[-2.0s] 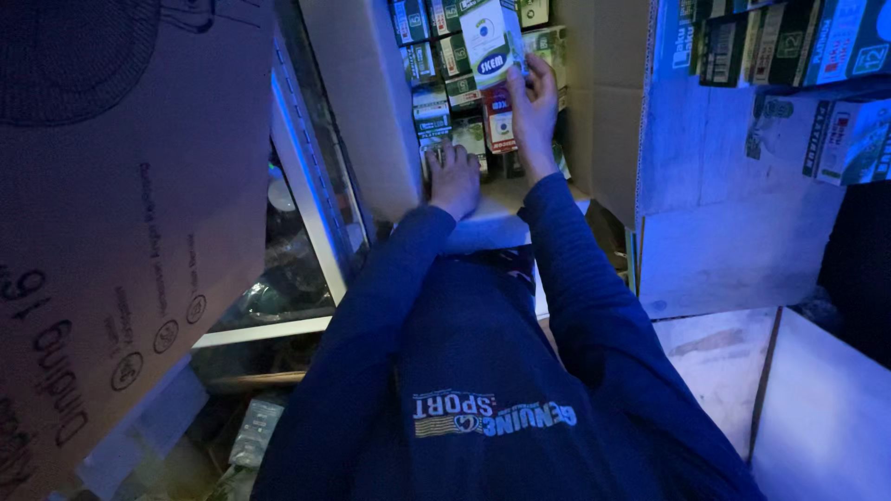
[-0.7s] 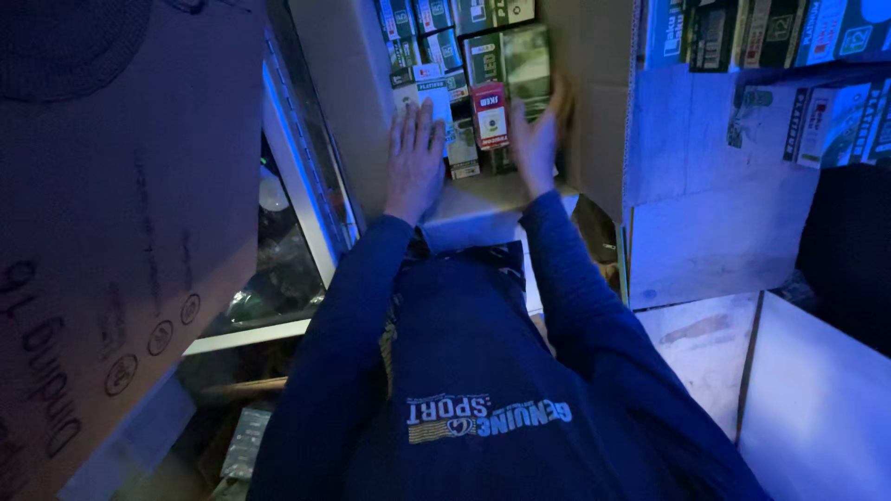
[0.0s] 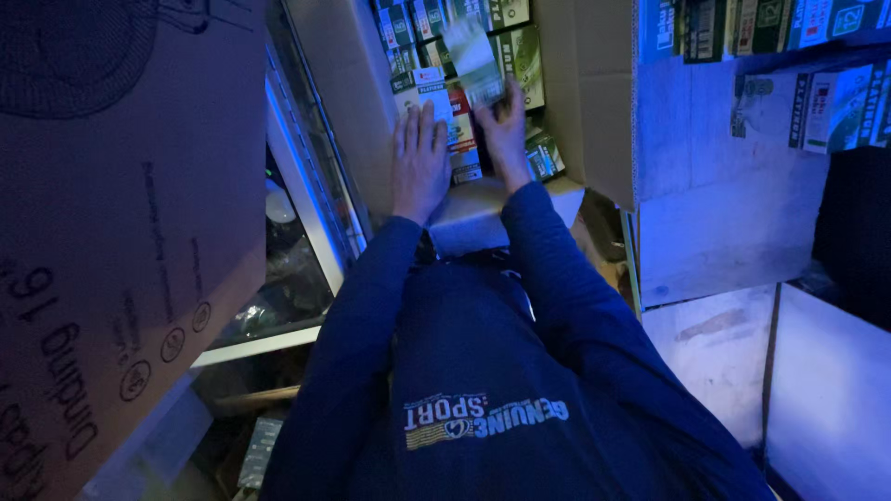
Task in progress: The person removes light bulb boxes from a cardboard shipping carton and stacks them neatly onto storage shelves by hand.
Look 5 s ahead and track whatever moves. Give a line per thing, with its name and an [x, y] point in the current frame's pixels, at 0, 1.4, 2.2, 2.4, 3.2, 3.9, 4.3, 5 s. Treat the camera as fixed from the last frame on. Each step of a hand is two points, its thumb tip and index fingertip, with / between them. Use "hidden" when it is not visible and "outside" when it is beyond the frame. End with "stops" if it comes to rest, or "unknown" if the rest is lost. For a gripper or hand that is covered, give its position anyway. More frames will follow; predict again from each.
small white and green bulb box: [473, 60] [456, 24] stops
large green Platinum LED bulb box: [518, 67] [524, 54] [495, 29] [489, 30] [480, 22] hidden hidden outside
left hand: [442, 153]/[440, 121] [446, 153]/[443, 121] [445, 152]/[441, 118] [446, 148]/[441, 118] [444, 151]/[441, 115] [509, 166]/[469, 87] [574, 222]/[512, 122] [701, 459]/[654, 323]
right hand: [476, 107]/[511, 77] [488, 91]/[537, 45] [469, 97]/[538, 46] [468, 97]/[537, 46] [476, 91]/[540, 42] [521, 135]/[593, 91] [595, 236]/[703, 158] [808, 372]/[784, 309]

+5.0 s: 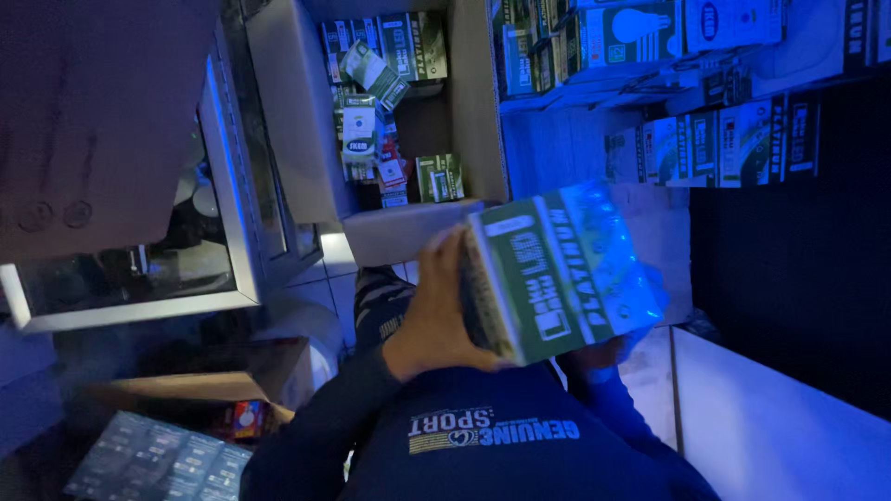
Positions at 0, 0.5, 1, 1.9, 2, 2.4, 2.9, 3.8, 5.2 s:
large green Platinum LED bulb box: [560, 274] [633, 251] [567, 197] [553, 186] [553, 186] [554, 183] [564, 164] [579, 114] [603, 122]
medium 30-watt Platinum LED bulb box: [678, 147] [678, 147] [678, 147] [678, 147] [678, 147] [678, 147] [676, 159] [681, 152] [536, 227]
left hand: [507, 365]/[456, 229] [589, 303]/[552, 211] [555, 241]/[512, 183] [545, 219]/[499, 181] [544, 219]/[501, 181] [548, 213]/[503, 177] [558, 197]/[511, 161] [571, 174]/[522, 136] [515, 237]/[504, 188]
right hand: [608, 304]/[597, 264] [648, 271]/[665, 248] [579, 222]/[597, 207] [633, 210]/[653, 204] [627, 204]/[668, 196] [619, 202]/[655, 186] [625, 178]/[648, 155] [648, 174]/[662, 101] [525, 248]/[523, 178]

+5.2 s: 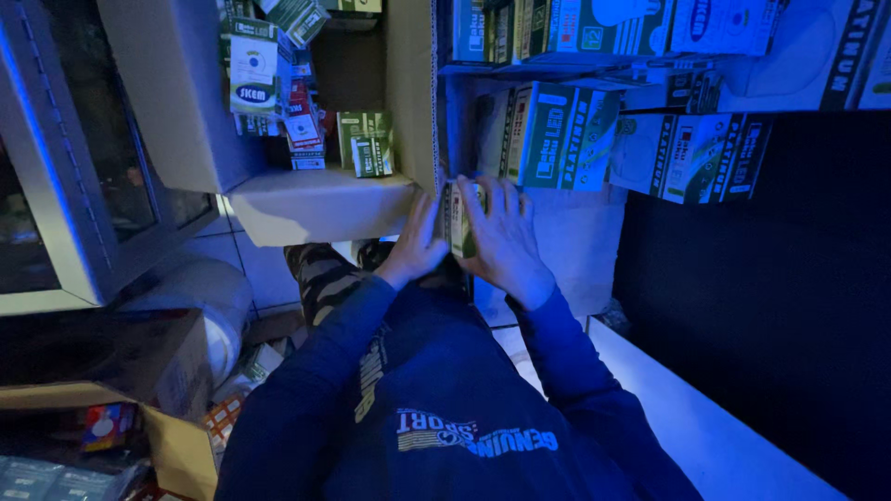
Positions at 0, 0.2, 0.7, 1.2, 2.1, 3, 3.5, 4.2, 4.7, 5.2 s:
large green Platinum LED bulb box: [560, 136] [560, 136] [560, 136] [560, 136] [588, 143] [616, 144] [638, 125] [613, 111] stops
medium 30-watt Platinum LED bulb box: [473, 217] [477, 213] [474, 217] [472, 205] [494, 157] [526, 143] [552, 110] [525, 100] stops
left hand: [449, 236]/[440, 178] [464, 259]/[447, 177] [463, 252]/[436, 182] [475, 241]/[435, 184] [494, 193]/[442, 128] [525, 192]/[477, 140] [528, 141]/[497, 109] [460, 258]/[463, 215] [259, 100]/[239, 66] [256, 19]/outside
right hand: [459, 257]/[461, 178] [461, 256]/[468, 175] [484, 218]/[526, 165] [521, 199]/[575, 161] [538, 182]/[621, 132] [556, 198]/[626, 188] [559, 191]/[634, 177] [467, 249]/[497, 216] [313, 154]/[319, 128] outside

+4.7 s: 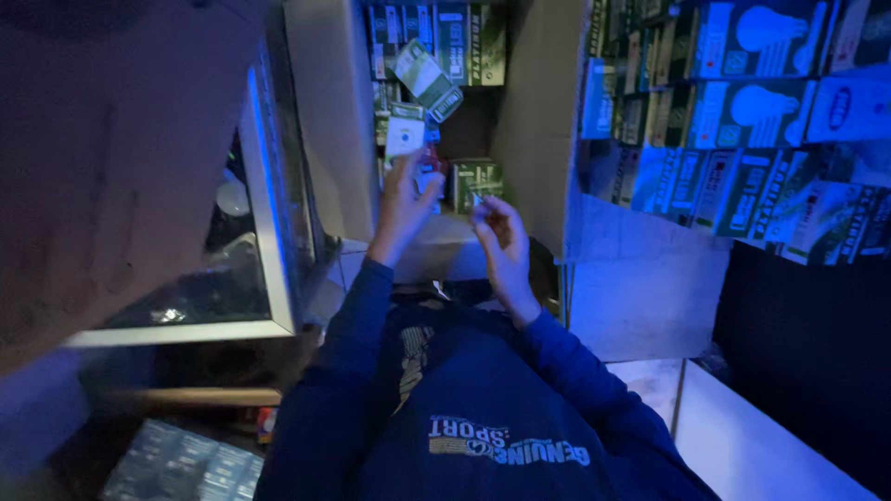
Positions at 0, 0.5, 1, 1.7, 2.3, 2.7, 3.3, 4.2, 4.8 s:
small white and green bulb box: [427, 81] [427, 81] [405, 75] [411, 61] [400, 63] [425, 64] hidden hidden hidden
large green Platinum LED bulb box: [471, 45] [471, 45] [473, 64] [480, 81] [610, 45] [562, 140] [516, 264] [560, 322] [598, 338]
left hand: [437, 179]/[425, 152] [427, 105]/[447, 57] [415, 93]/[421, 76] [411, 82]/[422, 55] [409, 121]/[407, 81] [400, 143]/[375, 90] [475, 363]/[491, 223] [574, 407]/[552, 327] [604, 429]/[598, 336]
right hand: [481, 226]/[487, 203] [470, 79]/[481, 36] [453, 81]/outside [477, 104]/[465, 3] [592, 146]/outside [576, 261]/[715, 115] [526, 386]/[558, 248] [639, 200]/[700, 182] [591, 310]/[621, 278]

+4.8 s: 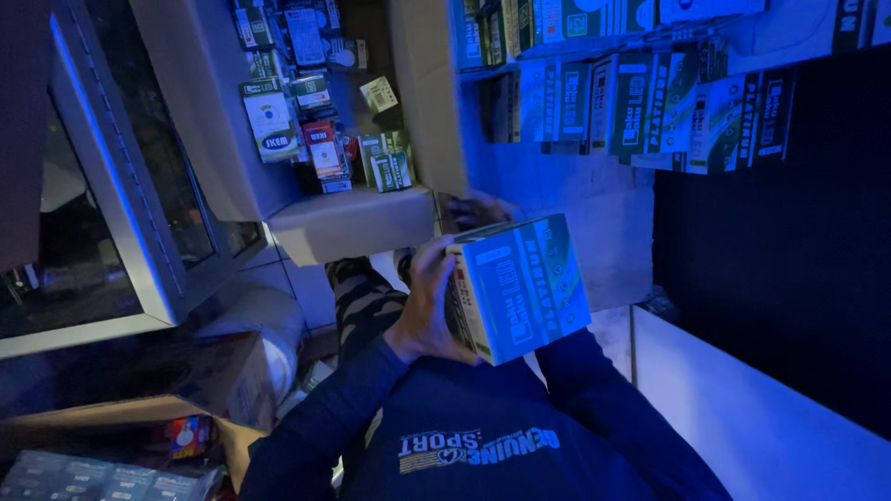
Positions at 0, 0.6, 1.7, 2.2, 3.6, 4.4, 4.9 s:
medium 30-watt Platinum LED bulb box: [551, 102] [551, 102] [538, 140] [573, 212] [573, 239] [590, 245] [601, 244]
large green Platinum LED bulb box: [519, 287] hidden [405, 239] [472, 228] [552, 170] [565, 150] [584, 139]
left hand: [489, 362]/[448, 259] [488, 277]/[430, 187] [441, 272]/[369, 182] [472, 249]/[390, 172] [520, 219]/[466, 130] [531, 211]/[500, 126] [531, 203]/[509, 119]
right hand: [473, 247]/[495, 208] [491, 188]/[502, 161] [514, 163]/[542, 129] [542, 228]/[575, 204] [555, 226]/[614, 198] [587, 227]/[628, 195] [517, 214]/[570, 168]

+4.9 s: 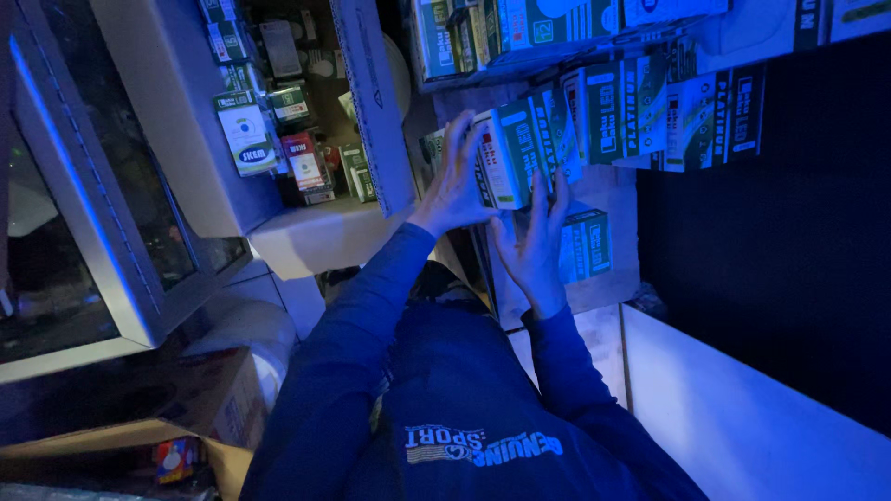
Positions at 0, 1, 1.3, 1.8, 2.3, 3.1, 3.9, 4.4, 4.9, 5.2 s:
medium 30-watt Platinum LED bulb box: [576, 244] [560, 230] [562, 230] [548, 241] [542, 225] [561, 163] [610, 110] [650, 75] [644, 82] [644, 82]
large green Platinum LED bulb box: [521, 150] [533, 114] [531, 111] [513, 111] stops
left hand: [508, 206]/[479, 124] [499, 171]/[471, 116] [498, 184]/[458, 120] [482, 209]/[442, 162] [448, 272]/[437, 188] [493, 203]/[456, 137] [576, 200]/[534, 123] [607, 187]/[582, 106] [546, 227]/[532, 165] [415, 250]/[401, 212]
right hand: [493, 218]/[542, 170] [560, 235]/[609, 206] [538, 260]/[604, 228] [560, 267]/[612, 215] [614, 264]/[625, 192] [635, 198]/[625, 163] [613, 180]/[676, 167] [601, 160]/[647, 130] [528, 225]/[546, 198] [413, 254]/[410, 231]

